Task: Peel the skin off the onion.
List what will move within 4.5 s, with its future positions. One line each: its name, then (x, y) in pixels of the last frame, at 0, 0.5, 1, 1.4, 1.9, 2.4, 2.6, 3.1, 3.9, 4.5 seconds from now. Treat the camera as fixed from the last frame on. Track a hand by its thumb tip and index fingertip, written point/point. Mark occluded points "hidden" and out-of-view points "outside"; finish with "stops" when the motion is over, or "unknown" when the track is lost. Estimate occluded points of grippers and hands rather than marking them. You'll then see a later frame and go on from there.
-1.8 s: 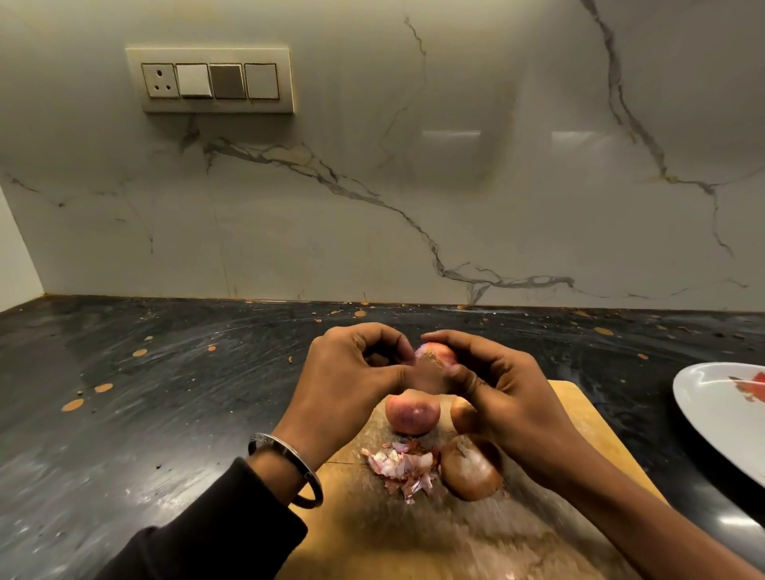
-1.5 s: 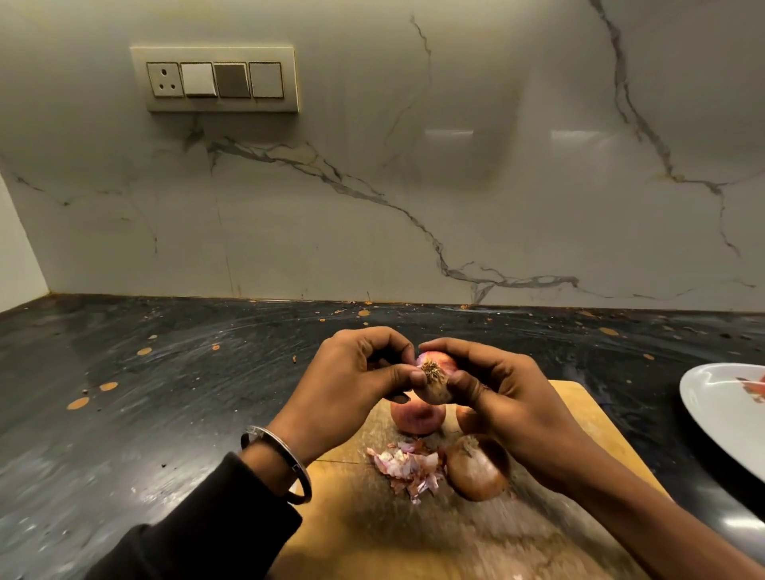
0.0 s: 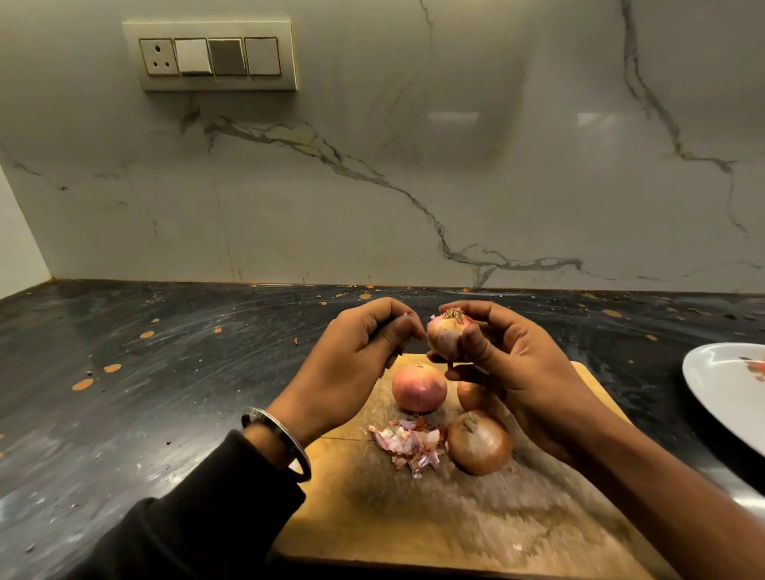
small partly peeled red onion: (449, 335) (448, 339) (449, 346) (451, 346) (447, 349) (451, 346) (447, 354) (437, 336) (464, 347) (455, 334)
left hand: (408, 316)/(417, 344) (435, 365)/(423, 370) (436, 356)/(432, 323) (431, 347)/(429, 327) (425, 351)/(427, 341) (418, 348)/(424, 326) (434, 351)/(435, 325) (430, 355)/(432, 313) (433, 336)/(444, 325) (416, 320)/(432, 306)
right hand: (465, 329)/(443, 309) (448, 350)/(449, 312) (427, 382)/(441, 319) (430, 382)/(442, 319) (424, 392)/(437, 325) (427, 389)/(434, 319) (420, 397)/(446, 329) (463, 326)/(443, 313) (445, 343)/(434, 331) (436, 347)/(441, 311)

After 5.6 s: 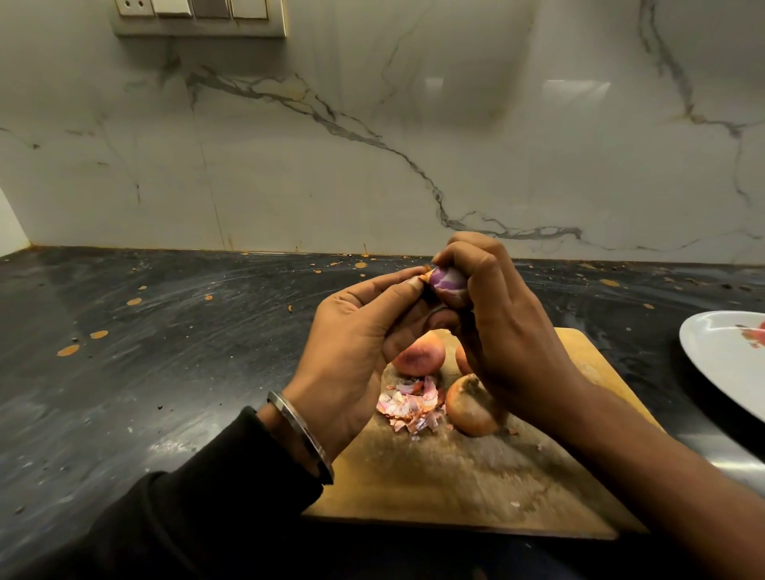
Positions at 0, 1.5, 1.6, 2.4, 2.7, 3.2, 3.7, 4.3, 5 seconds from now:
small partly peeled red onion: (452, 286) (457, 298) (456, 296) (457, 290) (461, 298) (452, 304) stops
left hand: (417, 284)/(430, 274) (418, 293)/(431, 293) (416, 292)/(430, 290) (411, 288)/(423, 282) (419, 294)/(429, 285) (417, 286)/(432, 280) (416, 288)/(431, 277) (421, 287)/(431, 281) (393, 283)/(410, 298)
right hand: (428, 300)/(435, 257) (430, 318)/(440, 278) (428, 316)/(440, 274) (432, 306)/(445, 266) (428, 319)/(442, 275) (422, 321)/(428, 275) (420, 326)/(431, 285) (420, 333)/(429, 285) (423, 332)/(431, 281)

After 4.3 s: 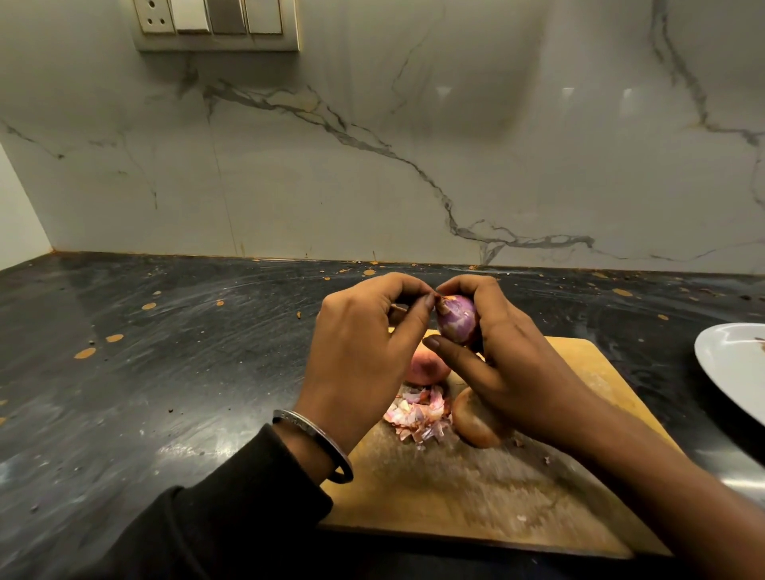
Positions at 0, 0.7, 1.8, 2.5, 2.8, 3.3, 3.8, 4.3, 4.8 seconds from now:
small partly peeled red onion: (458, 318) (455, 313) (453, 322) (454, 306) (460, 311) (456, 317) (449, 323) (462, 312) (460, 303)
left hand: (428, 296)/(438, 291) (400, 292)/(417, 307) (422, 298)/(439, 290) (420, 292)/(426, 281) (432, 301)/(431, 290) (434, 300)/(434, 295) (434, 299)/(432, 315) (436, 295)/(436, 302) (438, 300)/(437, 280)
right hand: (426, 342)/(436, 294) (430, 341)/(437, 290) (470, 294)/(429, 302) (443, 328)/(441, 283) (432, 345)/(459, 285) (427, 349)/(455, 301) (415, 348)/(458, 319) (430, 338)/(461, 294) (443, 328)/(451, 278)

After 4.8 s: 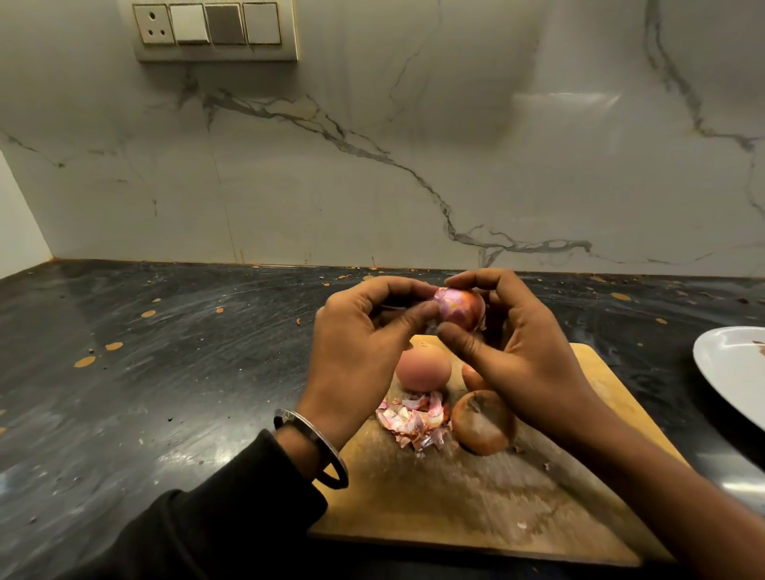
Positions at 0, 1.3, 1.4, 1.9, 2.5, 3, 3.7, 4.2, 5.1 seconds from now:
small partly peeled red onion: (458, 310) (455, 314) (455, 316) (452, 321) (451, 323) (454, 314) (449, 320) (456, 312) (449, 327)
left hand: (436, 307)/(435, 287) (422, 311)/(428, 302) (421, 313)/(427, 308) (416, 315)/(426, 322) (417, 322)/(427, 323) (413, 317)/(423, 319) (419, 314)/(419, 320) (411, 310)/(422, 306) (426, 318)/(431, 319)
right hand: (441, 335)/(449, 285) (450, 339)/(441, 283) (449, 343)/(440, 286) (451, 353)/(436, 294) (451, 355)/(437, 294) (450, 350)/(441, 289) (450, 344)/(434, 291) (458, 328)/(443, 281) (448, 346)/(434, 302)

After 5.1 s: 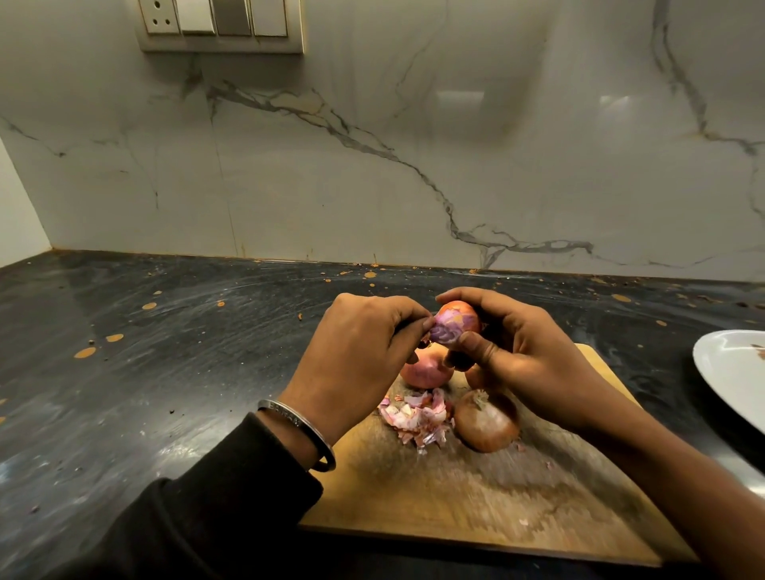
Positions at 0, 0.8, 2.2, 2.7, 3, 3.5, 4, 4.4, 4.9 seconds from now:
small partly peeled red onion: (454, 324) (469, 297) (467, 302) (462, 314) (457, 307) (436, 305) (436, 309) (444, 317) (439, 307)
left hand: (431, 315)/(436, 316) (420, 304)/(433, 316) (406, 290)/(412, 312) (435, 308)/(440, 291) (453, 327)/(449, 284) (440, 318)/(438, 282) (447, 333)/(444, 289) (455, 339)/(449, 294) (448, 325)/(447, 285)
right hand: (452, 343)/(439, 299) (459, 330)/(465, 273) (485, 286)/(452, 286) (491, 287)/(455, 304) (475, 303)/(460, 291) (466, 313)/(456, 285) (470, 313)/(456, 302) (471, 316)/(467, 311) (462, 313)/(457, 306)

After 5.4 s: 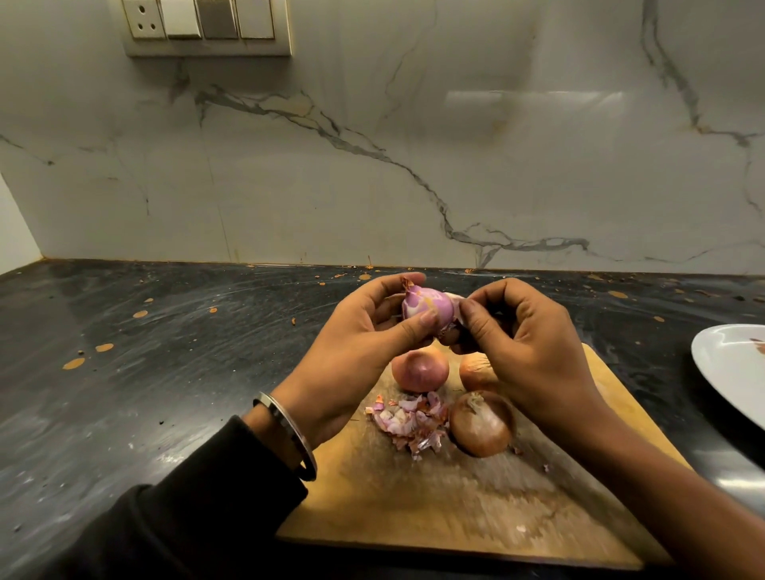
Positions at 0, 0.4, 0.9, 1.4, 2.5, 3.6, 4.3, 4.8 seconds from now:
small partly peeled red onion: (428, 310) (424, 311) (425, 311) (424, 313) (425, 316) (420, 318) (412, 304) (410, 308)
left hand: (433, 321)/(429, 283) (432, 322)/(434, 284) (435, 321)/(439, 284) (425, 323)/(428, 285) (436, 325)/(441, 294) (409, 303)/(430, 287) (391, 287)/(418, 277) (397, 291)/(416, 284)
right hand: (463, 311)/(460, 310) (461, 312)/(460, 313) (447, 318)/(447, 301) (458, 317)/(458, 314) (448, 320)/(448, 321) (449, 337)/(461, 339) (446, 344)/(466, 347) (434, 347)/(438, 326)

